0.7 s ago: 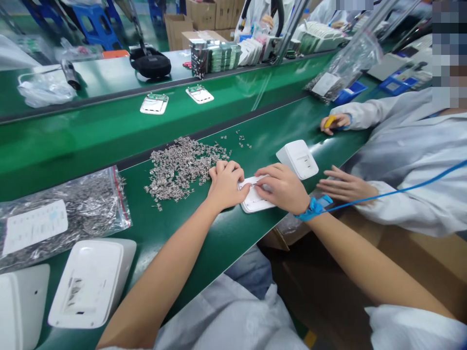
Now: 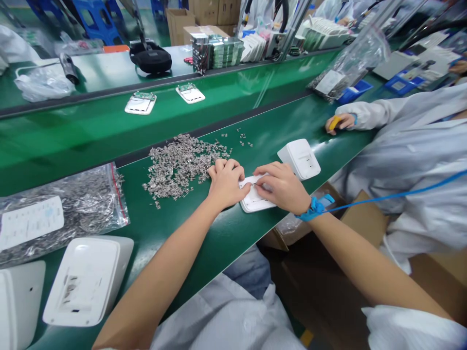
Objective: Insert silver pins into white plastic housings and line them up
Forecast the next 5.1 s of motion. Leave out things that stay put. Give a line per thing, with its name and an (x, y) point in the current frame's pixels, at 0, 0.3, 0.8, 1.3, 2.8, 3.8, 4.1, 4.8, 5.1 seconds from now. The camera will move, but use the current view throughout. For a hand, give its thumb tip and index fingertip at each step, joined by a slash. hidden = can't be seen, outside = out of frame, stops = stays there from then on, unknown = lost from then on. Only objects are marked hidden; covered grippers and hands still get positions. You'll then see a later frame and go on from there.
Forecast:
right hand: (257, 183)/(259, 189) (257, 188)/(256, 191) (255, 192)/(253, 195) (257, 193)/(257, 196) (257, 183)/(253, 179) (259, 190)/(253, 190) (260, 188)/(254, 190) stops

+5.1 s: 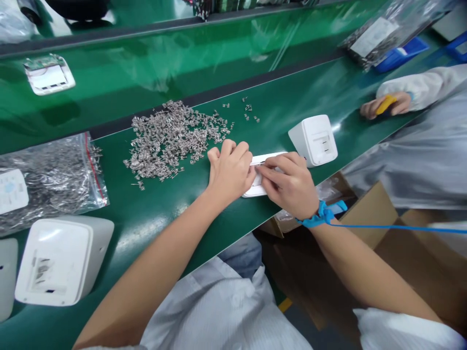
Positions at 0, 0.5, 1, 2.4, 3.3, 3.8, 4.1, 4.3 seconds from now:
white plastic housing: (263, 175) (262, 177) (262, 177) (112, 253) (9, 280) stops
white plastic housing: (314, 140) (314, 140) (314, 140) (314, 140) (253, 180) (239, 191) stops
white plastic housing: (62, 260) (62, 260) (62, 260) (47, 266) outside stops
left hand: (251, 165)/(247, 169) (250, 165)/(246, 168) (249, 165)/(245, 168) (56, 300)/(25, 297) (249, 183)/(231, 171) (213, 177)/(219, 178) (209, 178)/(215, 180) (209, 178)/(213, 183)
right hand: (263, 175)/(252, 173) (263, 165)/(257, 163) (257, 165)/(254, 168) (226, 111)/(228, 113) (226, 110)/(218, 107) (226, 180)/(224, 185) (224, 184)/(223, 188) (223, 181)/(222, 182)

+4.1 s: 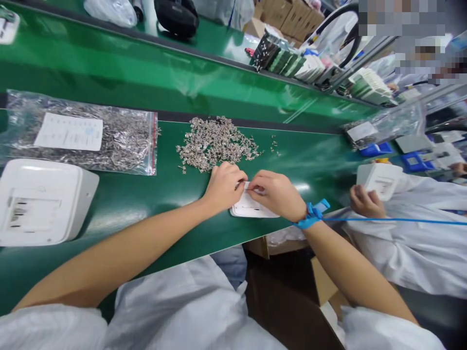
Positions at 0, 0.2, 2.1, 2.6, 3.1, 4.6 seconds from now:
white plastic housing: (254, 201) (255, 203) (164, 228) (111, 213) stops
white plastic housing: (379, 181) (379, 181) hidden (317, 178) (270, 195) (265, 201)
left hand: (242, 181)/(245, 185) (241, 182)/(243, 187) (127, 240)/(127, 242) (281, 210)/(275, 207) (266, 190)/(264, 185) (252, 185)/(257, 187)

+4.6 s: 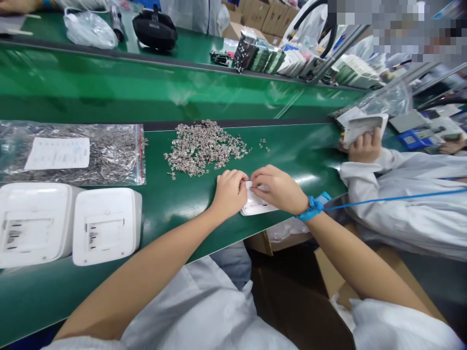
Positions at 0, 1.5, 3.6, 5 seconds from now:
white plastic housing: (34, 224) (34, 224) (43, 228) outside
white plastic housing: (107, 226) (107, 226) (108, 233) outside
white plastic housing: (259, 197) (259, 198) (163, 230) (87, 220)
white plastic housing: (365, 129) (365, 129) hidden (287, 188)
left hand: (241, 183)/(247, 185) (248, 188)/(250, 186) (137, 250)/(48, 245) (179, 205)/(159, 183)
right hand: (253, 186)/(254, 190) (263, 199)/(255, 194) unknown

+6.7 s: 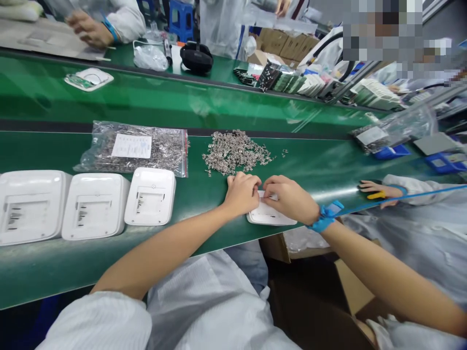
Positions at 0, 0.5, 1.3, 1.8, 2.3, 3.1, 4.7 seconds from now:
white plastic housing: (270, 209) (270, 207) (269, 207) (268, 206) (265, 203) (275, 201) hidden
right hand: (265, 197)/(267, 200) (265, 200)/(267, 196) (272, 205)/(264, 200) (272, 203)/(265, 199) (270, 202)/(266, 197) (288, 142)/(284, 141) (304, 132)/(302, 132)

